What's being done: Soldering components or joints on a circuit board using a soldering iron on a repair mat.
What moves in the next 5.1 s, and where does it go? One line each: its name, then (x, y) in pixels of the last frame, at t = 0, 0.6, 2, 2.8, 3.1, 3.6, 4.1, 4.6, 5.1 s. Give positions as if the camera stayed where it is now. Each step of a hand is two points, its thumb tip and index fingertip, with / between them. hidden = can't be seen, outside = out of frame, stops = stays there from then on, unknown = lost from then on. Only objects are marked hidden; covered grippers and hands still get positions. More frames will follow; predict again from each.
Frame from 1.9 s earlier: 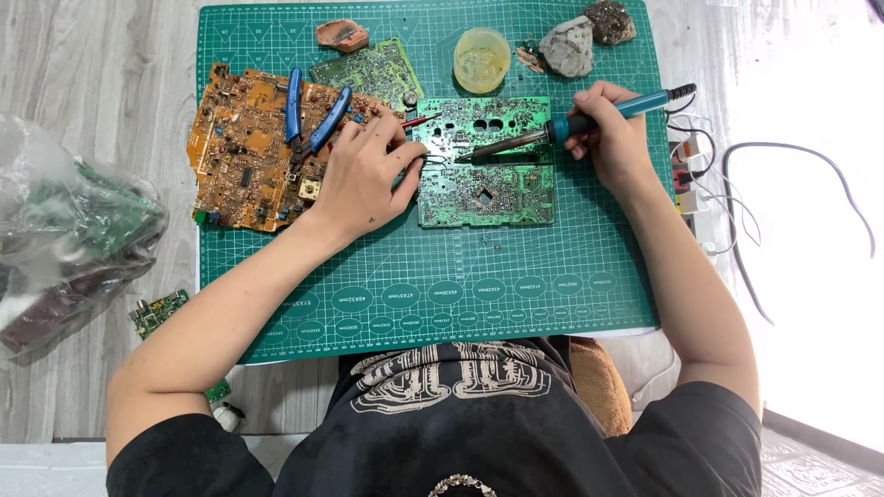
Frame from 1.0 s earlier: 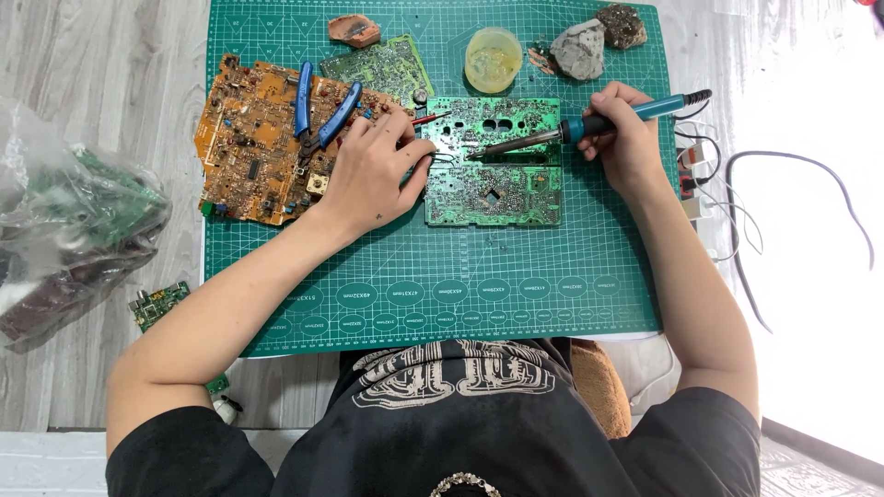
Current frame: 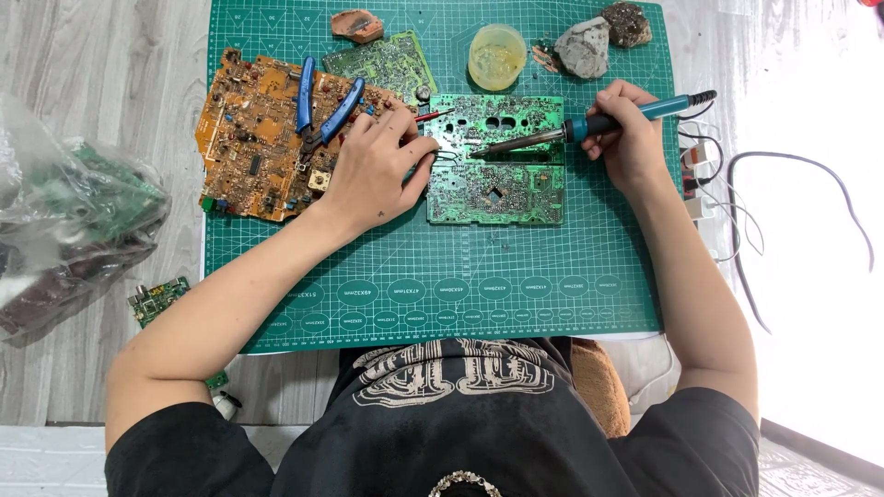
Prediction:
right hand: (604, 94)/(604, 111) (603, 95)/(605, 112) (594, 97)/(599, 115) (592, 99)/(598, 117) (589, 101)/(595, 120) (587, 102)/(594, 121) (590, 102)/(595, 120) (593, 100)/(597, 117) (598, 97)/(602, 114)

